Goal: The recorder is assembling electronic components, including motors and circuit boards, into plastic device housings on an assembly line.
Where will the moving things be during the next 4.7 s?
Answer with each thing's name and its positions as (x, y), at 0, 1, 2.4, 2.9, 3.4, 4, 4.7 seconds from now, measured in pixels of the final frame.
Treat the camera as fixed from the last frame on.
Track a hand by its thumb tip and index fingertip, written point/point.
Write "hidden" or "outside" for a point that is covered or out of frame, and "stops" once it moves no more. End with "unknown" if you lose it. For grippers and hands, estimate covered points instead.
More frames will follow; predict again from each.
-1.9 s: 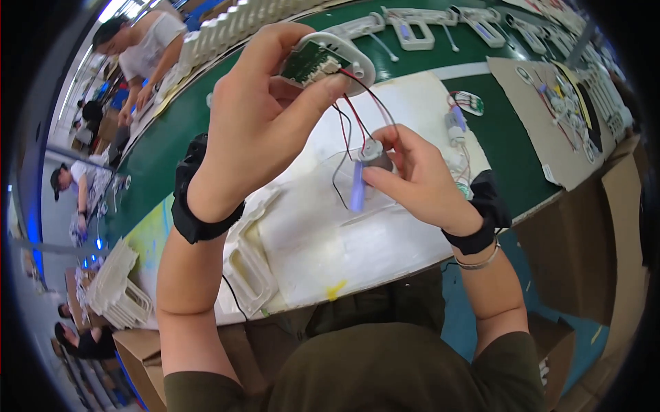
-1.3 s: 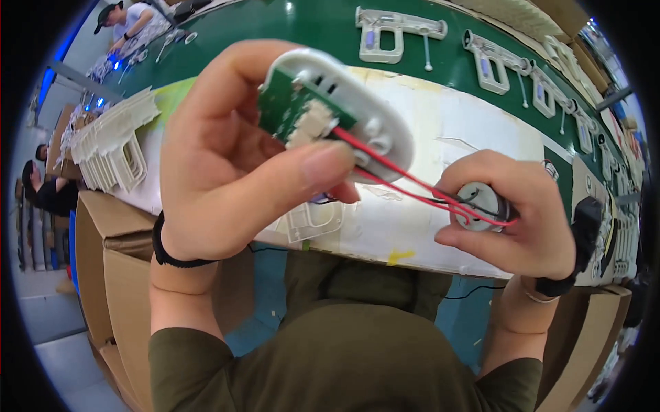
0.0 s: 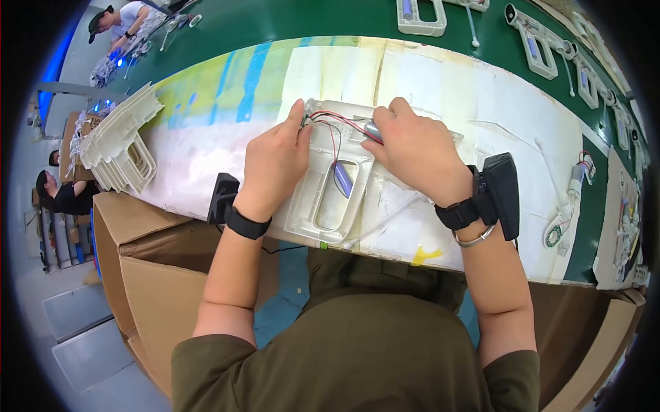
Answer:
wired motor, circuit board and battery assembly: (371, 130) (383, 104) (331, 105) (334, 108) (377, 120) (428, 156) (330, 86)
left hand: (308, 132)/(301, 103) (344, 171)/(350, 160) (329, 172)/(326, 149) (331, 171)/(333, 146) (307, 181)/(308, 151) (460, 138)/(454, 126) outside/(278, 2)
right hand: (370, 145)/(388, 130) (384, 150)/(392, 130) (344, 125)/(344, 125) (351, 128)/(352, 129) (457, 132)/(462, 116) (470, 191)/(472, 176) (468, 178)/(482, 154)

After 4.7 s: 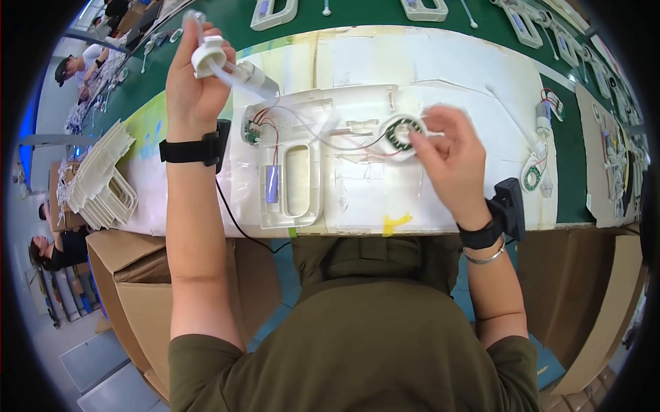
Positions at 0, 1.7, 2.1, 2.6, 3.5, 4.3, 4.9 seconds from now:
translucent white toy gun housing: (309, 139) (323, 147) (312, 162) (319, 181) (313, 158) (306, 147) (306, 147)
wired motor, circuit board and battery assembly: (258, 84) (319, 116) (331, 109) (348, 112) (366, 110) (310, 117) (311, 117)
left hand: (184, 29)/(202, 26) (306, 151)/(292, 104) (314, 138)/(319, 111) (367, 133)/(365, 128) (358, 115)/(353, 115) (286, 116)/(289, 90) (301, 133)/(295, 119)
right hand: (414, 135)/(422, 109) (393, 99)/(420, 103) (362, 118)/(366, 103) (391, 99)/(386, 89) (396, 104)/(388, 95) (358, 119)/(342, 101) (336, 117)/(333, 96)

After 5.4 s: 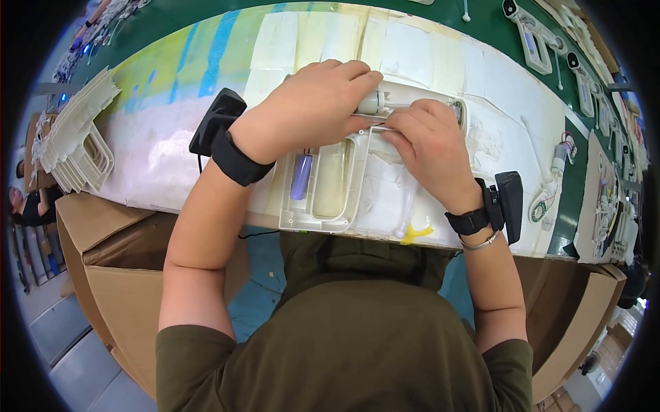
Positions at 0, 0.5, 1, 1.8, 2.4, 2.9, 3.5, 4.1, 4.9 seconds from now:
translucent white toy gun housing: (345, 142) (349, 140) (338, 65) outside stops
wired motor, circuit board and battery assembly: (366, 103) (368, 103) (342, 31) outside stops
translucent white toy gun housing: hidden hidden hidden hidden (224, 75) (341, 142) (349, 117) (342, 121) (342, 121)
wired motor, circuit board and battery assembly: hidden hidden outside outside outside outside hidden (544, 136) (422, 95)
left hand: (355, 120)/(375, 80) (356, 117)/(376, 82) (330, 43)/(339, 15) (144, 12)/(130, 2) (227, 64)/(227, 31) outside unknown
right hand: (388, 137)/(393, 129) (391, 136)/(392, 129) (402, 140)/(410, 125) (394, 146)/(397, 127) (420, 116)/(427, 98) (385, 139)/(396, 118) (397, 124)/(412, 97) (429, 126)/(491, 60) (434, 122)/(416, 87)

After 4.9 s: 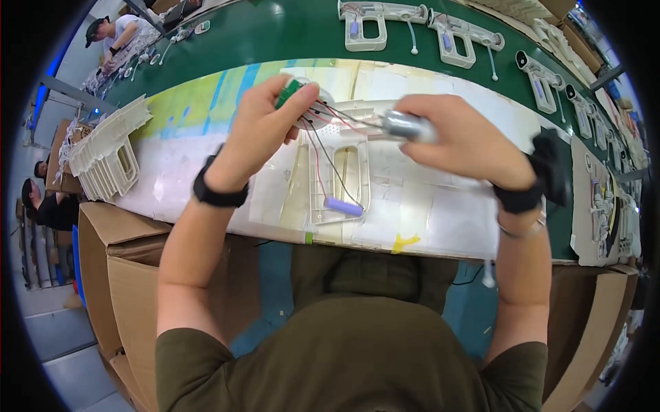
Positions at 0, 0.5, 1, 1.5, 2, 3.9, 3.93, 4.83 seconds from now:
wired motor, circuit board and battery assembly: (404, 126) (360, 121) (361, 124) (367, 124) (365, 121) (356, 130) (356, 130) (379, 142)
left hand: (314, 93)/(313, 96) (304, 122)/(295, 107) (305, 141)/(298, 113) (314, 147)/(309, 132) (319, 154)/(319, 139) (297, 168)/(300, 148) (293, 160)/(295, 139) (402, 120)/(401, 111)
right hand: (413, 144)/(400, 121) (361, 133)/(373, 123) (360, 137)/(373, 126) (343, 166)/(347, 155) (340, 161)/(342, 156) (426, 181)/(436, 145) (428, 195)/(440, 157) (429, 180)/(432, 158)

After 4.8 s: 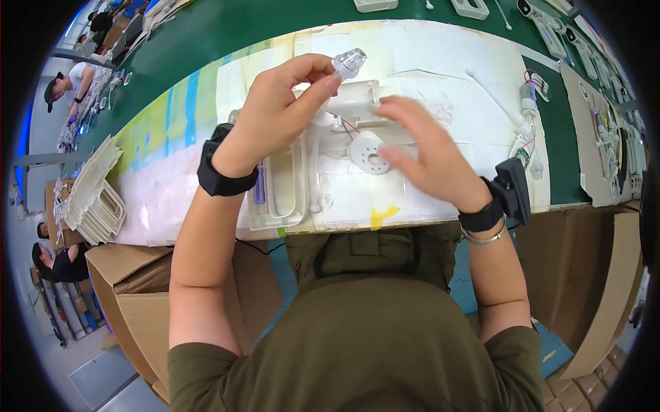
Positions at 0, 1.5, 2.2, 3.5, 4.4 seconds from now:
wired motor, circuit board and battery assembly: (325, 113) (342, 96) (333, 89) (297, 112) (294, 123)
left hand: (332, 84)/(332, 73) (342, 88)/(341, 78) (328, 77)/(330, 71) (294, 146)/(271, 99) (281, 140)/(263, 98)
right hand: (389, 142)/(385, 115) (354, 113)/(364, 75) (362, 100)/(358, 86) (365, 73)/(387, 86) (376, 86)/(394, 74)

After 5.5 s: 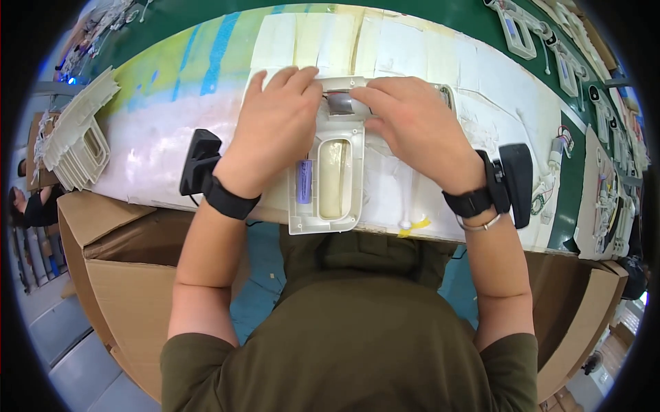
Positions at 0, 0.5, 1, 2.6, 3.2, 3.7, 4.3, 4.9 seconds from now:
translucent white toy gun housing: (342, 136) (342, 136) (345, 144) outside outside outside stops
wired motor, circuit board and battery assembly: (341, 103) (349, 110) (365, 108) outside outside outside stops
translucent white toy gun housing: hidden hidden hidden hidden hidden (92, 88) (114, 76) (406, 98)
left hand: (307, 107)/(312, 84) (322, 128)/(327, 113) (356, 126)/(372, 85) outside outside outside (141, 66)/(142, 44) (353, 91)/(370, 45)
right hand: (369, 122)/(361, 100) (374, 124)/(372, 103) (389, 141)/(397, 133) (401, 136)/(407, 125) (404, 138)/(409, 125) (412, 132)/(414, 120) (425, 110)/(430, 97) (554, 141)/(561, 138)

